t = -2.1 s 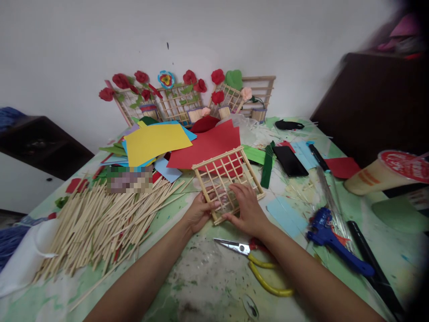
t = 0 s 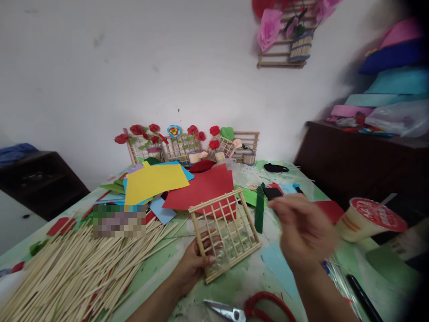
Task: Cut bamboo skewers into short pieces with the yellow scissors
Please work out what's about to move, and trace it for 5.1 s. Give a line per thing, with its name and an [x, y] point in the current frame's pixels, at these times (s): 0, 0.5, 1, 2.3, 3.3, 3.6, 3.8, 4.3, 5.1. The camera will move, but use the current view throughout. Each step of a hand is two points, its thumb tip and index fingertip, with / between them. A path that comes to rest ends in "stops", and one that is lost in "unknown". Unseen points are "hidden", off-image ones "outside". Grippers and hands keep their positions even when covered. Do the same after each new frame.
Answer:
bamboo lattice frame: [225, 233] [223, 238] [225, 236] [211, 226] [225, 242] [227, 243] [229, 247] [229, 246] [224, 241]
left hand: [214, 260]/[213, 233] [215, 268]/[214, 235] [213, 261]/[212, 231] [207, 254]/[203, 224] [200, 261]/[208, 237] [200, 262]/[209, 239] [200, 265]/[209, 241] [200, 263]/[209, 241] [202, 260]/[208, 237]
right hand: [276, 208]/[274, 208] [233, 207]/[233, 216] [246, 198]/[246, 210] [237, 204]/[240, 214] [244, 197]/[239, 197] [244, 200]/[240, 201] [243, 203]/[244, 203] [250, 195]/[253, 202] [286, 180]/[287, 191]

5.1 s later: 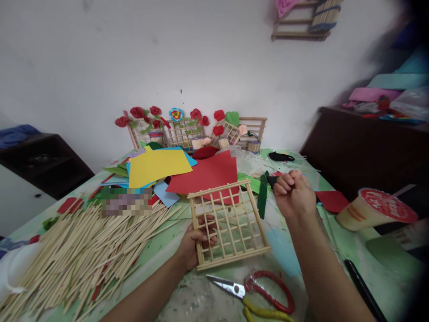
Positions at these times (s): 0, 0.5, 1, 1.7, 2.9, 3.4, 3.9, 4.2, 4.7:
left hand: [206, 241]/[212, 220] [217, 243]/[215, 225] [221, 249]/[219, 232] [218, 245]/[217, 227] [217, 244]/[216, 227] [218, 247]/[217, 228] [217, 244]/[216, 227] stops
right hand: [297, 167]/[296, 179] [236, 193]/[235, 195] [234, 196]/[235, 202] [244, 190]/[242, 195] [235, 193]/[234, 200] [231, 195]/[234, 210] [236, 193]/[235, 202] [260, 184]/[257, 190] [242, 191]/[239, 189]

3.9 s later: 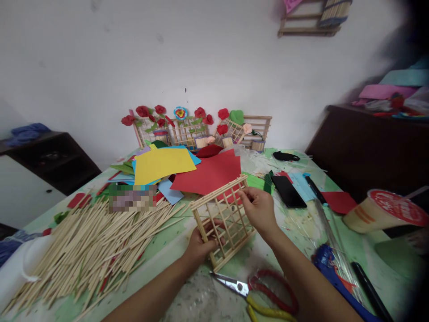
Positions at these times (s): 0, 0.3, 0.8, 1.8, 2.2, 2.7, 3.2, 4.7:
left hand: [221, 242]/[220, 225] [220, 241]/[219, 223] [220, 241]/[219, 223] [222, 245]/[221, 227] [220, 233]/[219, 220] [227, 244]/[228, 230] [226, 245]/[229, 230] [215, 225]/[213, 213]
right hand: [240, 192]/[239, 200] [265, 183]/[262, 189] [246, 190]/[244, 187] [240, 194]/[241, 202] [237, 197]/[234, 200] [219, 211]/[214, 213] [224, 210]/[220, 214] [352, 199]/[394, 212]

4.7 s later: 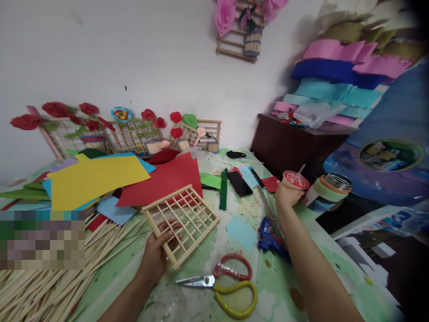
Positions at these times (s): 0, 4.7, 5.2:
drink cup with red lid and straw: [292, 186] [282, 190] [291, 189]
right hand: [276, 180]/[296, 184] [270, 203]/[278, 191] [279, 186]/[296, 184]

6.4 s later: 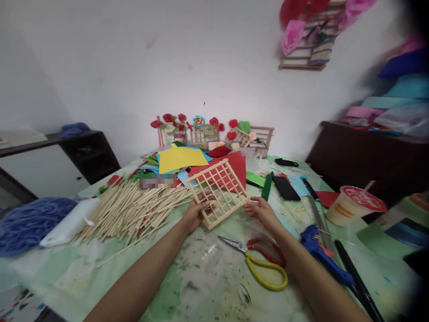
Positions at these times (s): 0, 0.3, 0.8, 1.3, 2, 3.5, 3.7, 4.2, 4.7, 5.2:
bamboo lattice frame: [219, 192] [225, 197] [228, 192] [230, 193] [224, 201] [229, 199] [228, 204] [229, 208] stops
left hand: [210, 202]/[210, 193] [217, 209]/[217, 199] [214, 202]/[214, 198] [215, 202]/[215, 201] [218, 196]/[221, 193] [214, 253]/[212, 233] [216, 256]/[218, 247] [202, 195]/[200, 191] [206, 199]/[203, 195] [202, 201]/[200, 193]
right hand: [247, 201]/[249, 200] [250, 199]/[249, 201] [254, 190]/[252, 192] [250, 197]/[253, 193] [247, 198]/[249, 195] [252, 197]/[255, 196] [249, 197]/[252, 198] [249, 209]/[258, 209] [261, 222]/[262, 224] [246, 202]/[249, 205]

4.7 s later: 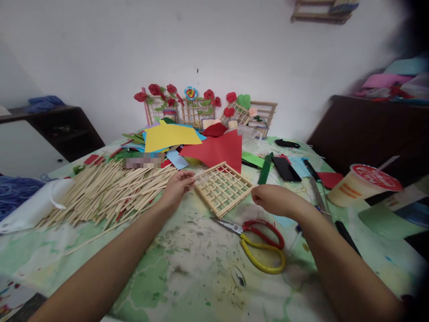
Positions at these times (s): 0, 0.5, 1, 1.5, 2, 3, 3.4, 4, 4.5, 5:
bamboo lattice frame: [223, 189] [221, 189] [222, 189] [223, 186] [236, 184] [255, 181] [250, 185] [247, 185] [244, 185] [252, 181]
large red paper sheet: [215, 149] [215, 149] [215, 149] [215, 149] [215, 149] [219, 147] [220, 141] [218, 147] stops
left hand: [197, 179]/[194, 174] [192, 181]/[190, 172] [203, 184]/[203, 179] [202, 188]/[199, 179] [208, 188]/[206, 180] [215, 145]/[216, 146] [229, 145]/[228, 145] [177, 176]/[173, 178] [174, 176]/[175, 175] unknown
right hand: [259, 203]/[261, 206] [243, 182]/[247, 185] [244, 184]/[242, 181] [243, 188]/[240, 189] [257, 177]/[258, 179] [276, 174]/[277, 178] [265, 182]/[267, 186] [253, 179]/[256, 178] [245, 185]/[249, 184] [245, 191]/[246, 194]

